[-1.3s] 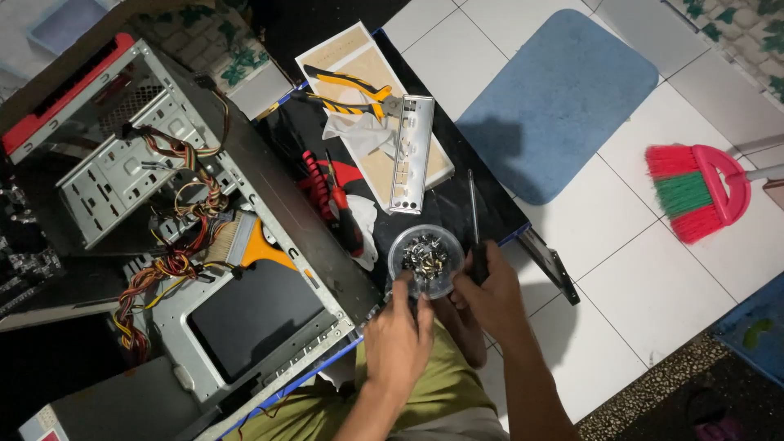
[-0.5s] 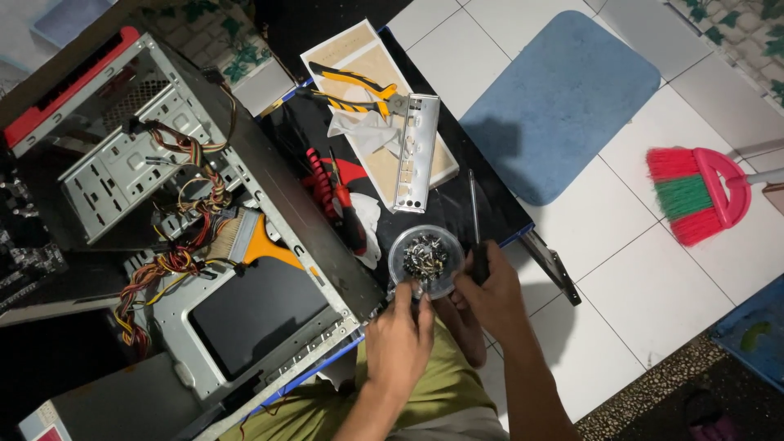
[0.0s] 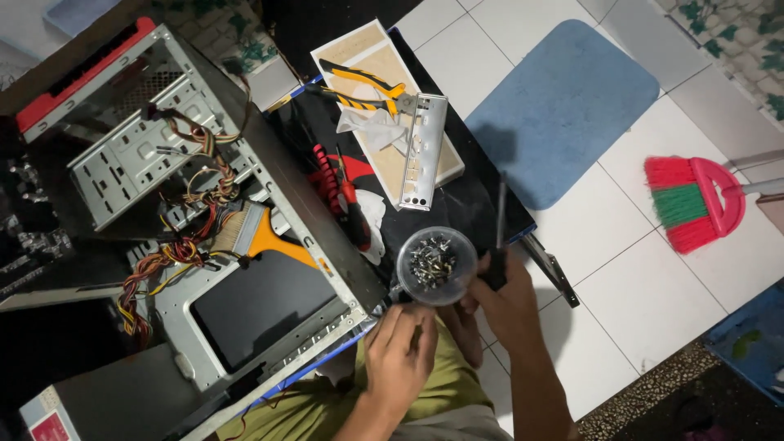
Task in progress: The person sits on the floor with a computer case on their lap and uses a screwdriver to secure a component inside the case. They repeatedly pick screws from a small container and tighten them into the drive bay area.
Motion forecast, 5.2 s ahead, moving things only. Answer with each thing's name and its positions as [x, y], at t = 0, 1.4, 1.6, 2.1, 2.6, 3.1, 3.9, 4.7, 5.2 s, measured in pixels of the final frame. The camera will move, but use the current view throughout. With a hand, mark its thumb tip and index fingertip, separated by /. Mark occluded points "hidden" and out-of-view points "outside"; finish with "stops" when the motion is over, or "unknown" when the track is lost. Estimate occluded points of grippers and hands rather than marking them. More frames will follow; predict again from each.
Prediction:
black-handled screwdriver: [500, 239] [512, 320] [513, 320] [574, 290] [536, 252] [449, 349] outside outside outside
round clear plastic container of screws: [436, 265] [416, 381] [416, 382] [455, 331] [444, 283] [422, 304] stops
left hand: [425, 314]/[430, 321] [397, 374]/[411, 364] [399, 370]/[408, 370] outside outside outside outside outside outside
right hand: [465, 280]/[483, 274] [455, 377]/[487, 370] [457, 375]/[488, 372] [525, 347]/[538, 322] [503, 247]/[526, 253] [558, 236]/[558, 222] outside outside outside

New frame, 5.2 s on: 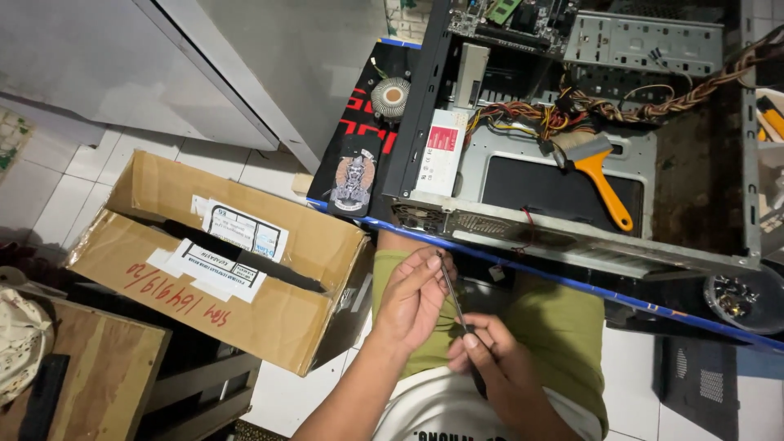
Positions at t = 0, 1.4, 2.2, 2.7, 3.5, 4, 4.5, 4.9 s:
black-handled screwdriver: [464, 328] [462, 320] [450, 299] [446, 298] stops
small metal screw: [439, 257] [449, 242] [449, 217] [446, 216] [448, 217] [447, 216] hidden hidden
left hand: [440, 261]/[439, 253] [466, 171]/[464, 106] [468, 175]/[463, 107] stops
right hand: [470, 338]/[459, 321] [465, 332]/[459, 315] [455, 303]/[446, 295] [452, 301]/[441, 293] [449, 303]/[440, 296] [449, 301]/[436, 292] [434, 297]/[434, 297] [458, 293]/[435, 288]

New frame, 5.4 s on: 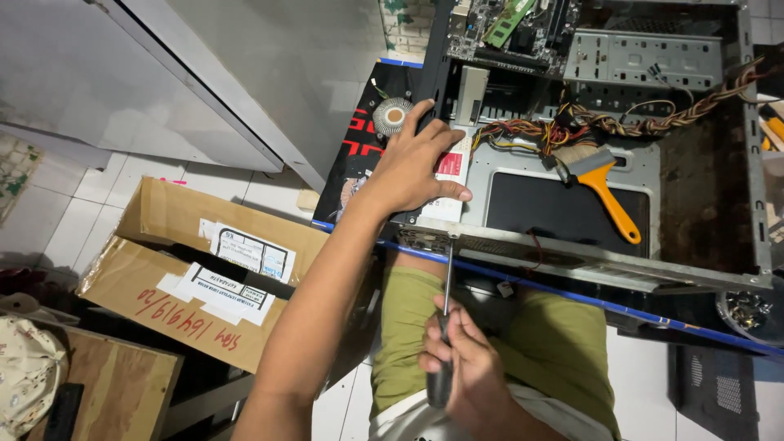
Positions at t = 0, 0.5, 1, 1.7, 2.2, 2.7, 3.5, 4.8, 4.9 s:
right hand: [450, 320]/[435, 299] [449, 317]/[435, 299] [448, 315]/[435, 298] [449, 311]/[434, 294] [444, 307]/[431, 292] [456, 290]/[442, 271] unknown

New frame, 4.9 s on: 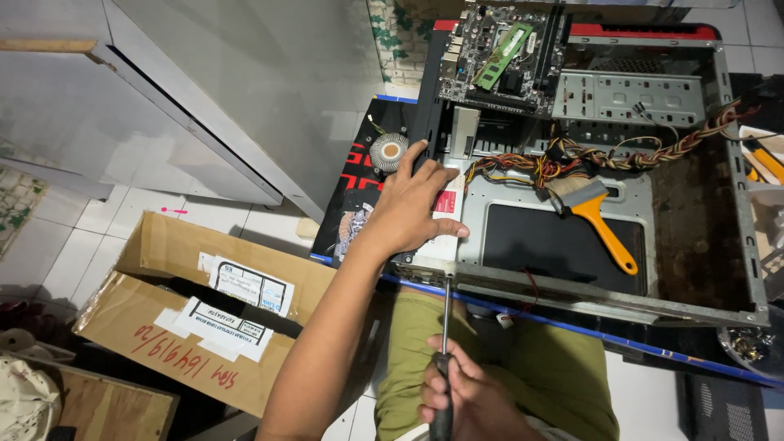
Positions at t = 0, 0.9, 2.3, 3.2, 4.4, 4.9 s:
black-handled screwdriver: [442, 361] [452, 362] [433, 362] [433, 355] [426, 365] [511, 410]
left hand: [470, 235]/[455, 173] [470, 236]/[454, 173] [405, 398]/[416, 377] [428, 381]/[434, 362] [436, 399]/[426, 387] [505, 432]/[503, 419]
right hand: [450, 367]/[432, 345] [443, 365]/[449, 362] [438, 350]/[424, 356] [433, 194]/[446, 192] [484, 192]/[475, 142] unknown

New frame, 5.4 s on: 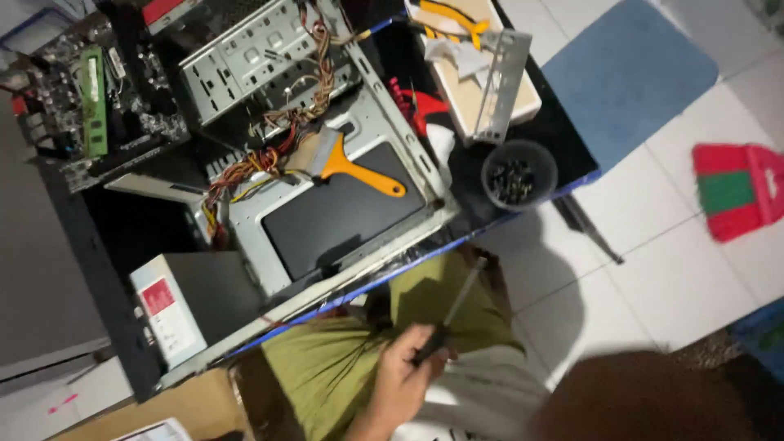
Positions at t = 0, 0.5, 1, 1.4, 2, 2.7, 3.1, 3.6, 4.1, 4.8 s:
black-handled screwdriver: [446, 323] [574, 280] [609, 247] [605, 238] [563, 192] [554, 195] [554, 191] [548, 191] stops
round clear plastic container of screws: [518, 176] [518, 176] [518, 176] [518, 176] [506, 202] [499, 205] [500, 200] [494, 202] stops
left hand: [446, 352]/[451, 352] [551, 274]/[580, 259] [508, 206]/[509, 201] [516, 221]/[508, 203] [506, 238]/[501, 239] [495, 256]/[493, 222] [490, 256]/[479, 208] [499, 261]/[482, 274] [508, 227]/[511, 214] [502, 219]/[512, 206]
right hand: [648, 269]/[620, 226] [588, 283]/[569, 277] [587, 253]/[591, 249] [581, 242]/[588, 240] [531, 212]/[544, 204] [528, 213]/[537, 204] [525, 213]/[538, 202] [520, 212]/[531, 204] stops

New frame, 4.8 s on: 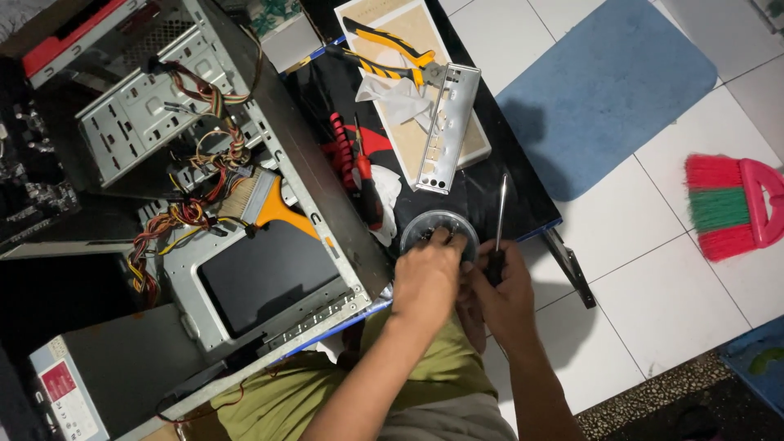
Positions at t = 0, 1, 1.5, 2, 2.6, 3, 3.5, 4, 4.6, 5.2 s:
black-handled screwdriver: [499, 241] [503, 239] [509, 347] outside outside outside outside outside outside outside
round clear plastic container of screws: [439, 241] [454, 249] stops
small metal screw: hidden hidden hidden [249, 436] outside outside [182, 419] [162, 429] [182, 406] hidden
left hand: [450, 265]/[462, 250] [455, 276]/[458, 270] [411, 367]/[415, 371] [251, 440]/[249, 429] outside outside [179, 425]/[190, 411] [157, 432]/[171, 420] outside/[188, 440] outside
right hand: [469, 264]/[479, 252] [474, 253]/[482, 244] [510, 351]/[498, 337] outside outside outside outside outside/[232, 439] outside outside

